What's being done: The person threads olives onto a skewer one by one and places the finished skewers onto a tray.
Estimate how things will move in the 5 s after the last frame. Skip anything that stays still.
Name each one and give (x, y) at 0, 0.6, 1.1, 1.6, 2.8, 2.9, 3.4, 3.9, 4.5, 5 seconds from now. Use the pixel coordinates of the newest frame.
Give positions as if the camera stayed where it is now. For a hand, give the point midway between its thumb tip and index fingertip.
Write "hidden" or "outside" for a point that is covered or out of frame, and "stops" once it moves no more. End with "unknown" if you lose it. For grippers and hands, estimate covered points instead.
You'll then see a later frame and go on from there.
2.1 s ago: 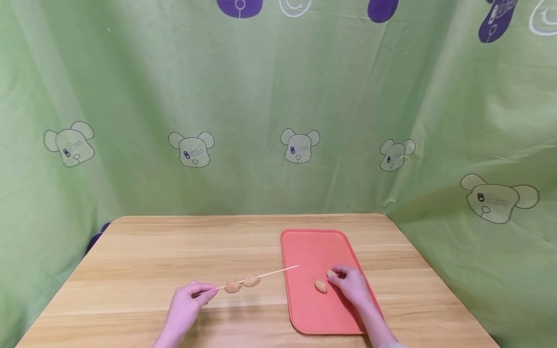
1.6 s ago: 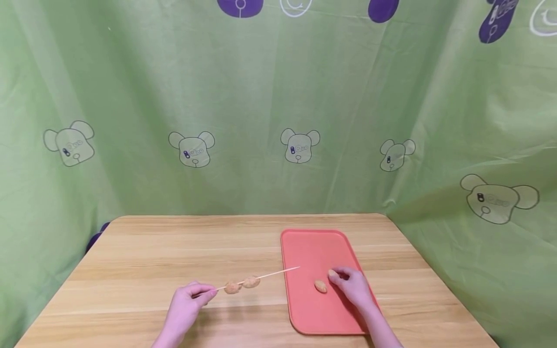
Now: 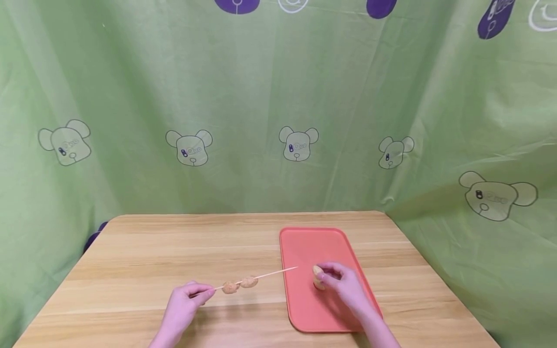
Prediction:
yellow-green olive: (317, 271) (310, 272) (304, 273) (303, 277) (296, 279) (296, 279) (294, 277) (291, 278) stops
right hand: (330, 267) (325, 267) (319, 268) (318, 271) (311, 278) (312, 279) (310, 277) (307, 278) stops

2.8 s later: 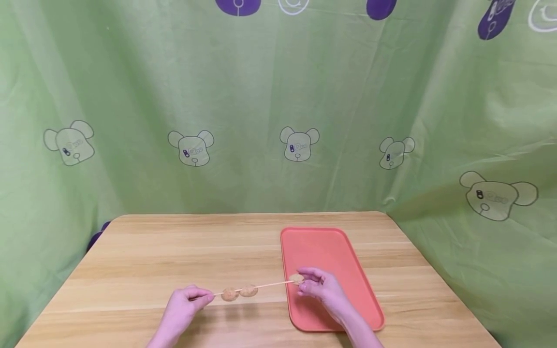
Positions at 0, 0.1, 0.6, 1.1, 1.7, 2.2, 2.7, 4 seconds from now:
yellow-green olive: (297, 278) (297, 278) (294, 277) (292, 277) (291, 278) (290, 280) (288, 281) (281, 282)
right hand: (312, 277) (312, 278) (310, 276) (307, 278) (307, 278) (305, 280) (304, 280) (297, 282)

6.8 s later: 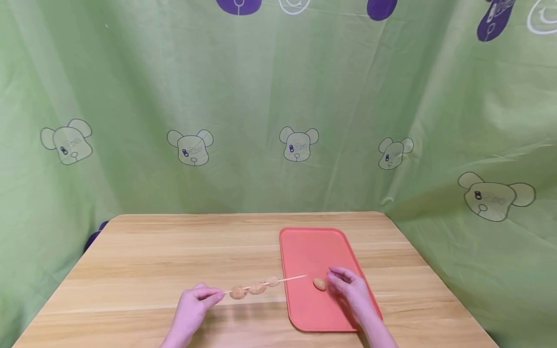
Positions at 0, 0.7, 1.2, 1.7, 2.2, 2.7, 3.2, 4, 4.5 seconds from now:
yellow-green olive: (319, 284) (319, 283) (318, 282) (315, 280) (312, 280) (310, 280) (309, 281) (306, 283) (304, 282)
right hand: (341, 270) (331, 279) (330, 280) (327, 279) (324, 277) (321, 278) (320, 280) stops

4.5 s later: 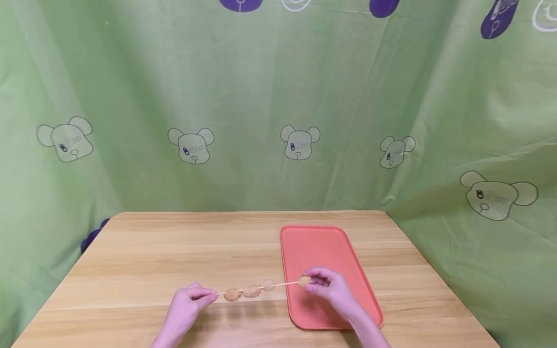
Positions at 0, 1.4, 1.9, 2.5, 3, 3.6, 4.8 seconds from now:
wooden skewer with olives: (252, 291) (256, 291) (255, 289) (256, 289) (255, 289) (255, 289) (263, 296)
yellow-green olive: (305, 280) (302, 282) (298, 281) (296, 282) (291, 281) (289, 282) (294, 278)
left hand: (233, 293) (237, 293) (236, 291) (237, 291) (235, 291) (236, 292) (245, 313)
right hand: (318, 279) (315, 280) (311, 279) (309, 280) (305, 280) (302, 279) (306, 276)

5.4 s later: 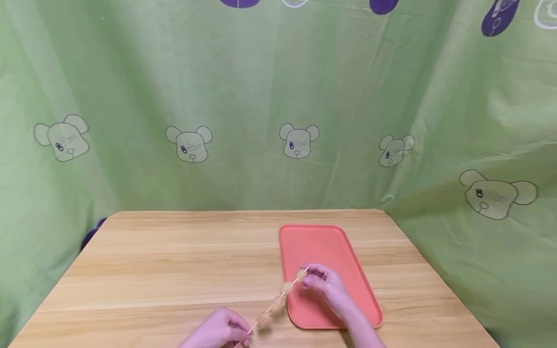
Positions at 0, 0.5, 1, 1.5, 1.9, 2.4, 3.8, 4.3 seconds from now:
wooden skewer with olives: (278, 304) (289, 303) (292, 289) (301, 272) (307, 260) (317, 252) (317, 268) (317, 269)
yellow-green olive: (287, 288) (296, 286) (298, 273) (304, 255) (308, 245) (315, 236) (313, 256) (313, 256)
yellow-green olive: (301, 276) (308, 271) (307, 258) (311, 239) (312, 229) (318, 222) (312, 245) (312, 245)
left hand: (265, 335) (280, 337) (290, 326) (305, 308) (317, 294) (331, 283) (337, 292) (338, 293)
right hand: (315, 273) (324, 268) (334, 268) (373, 273) (388, 293) stops

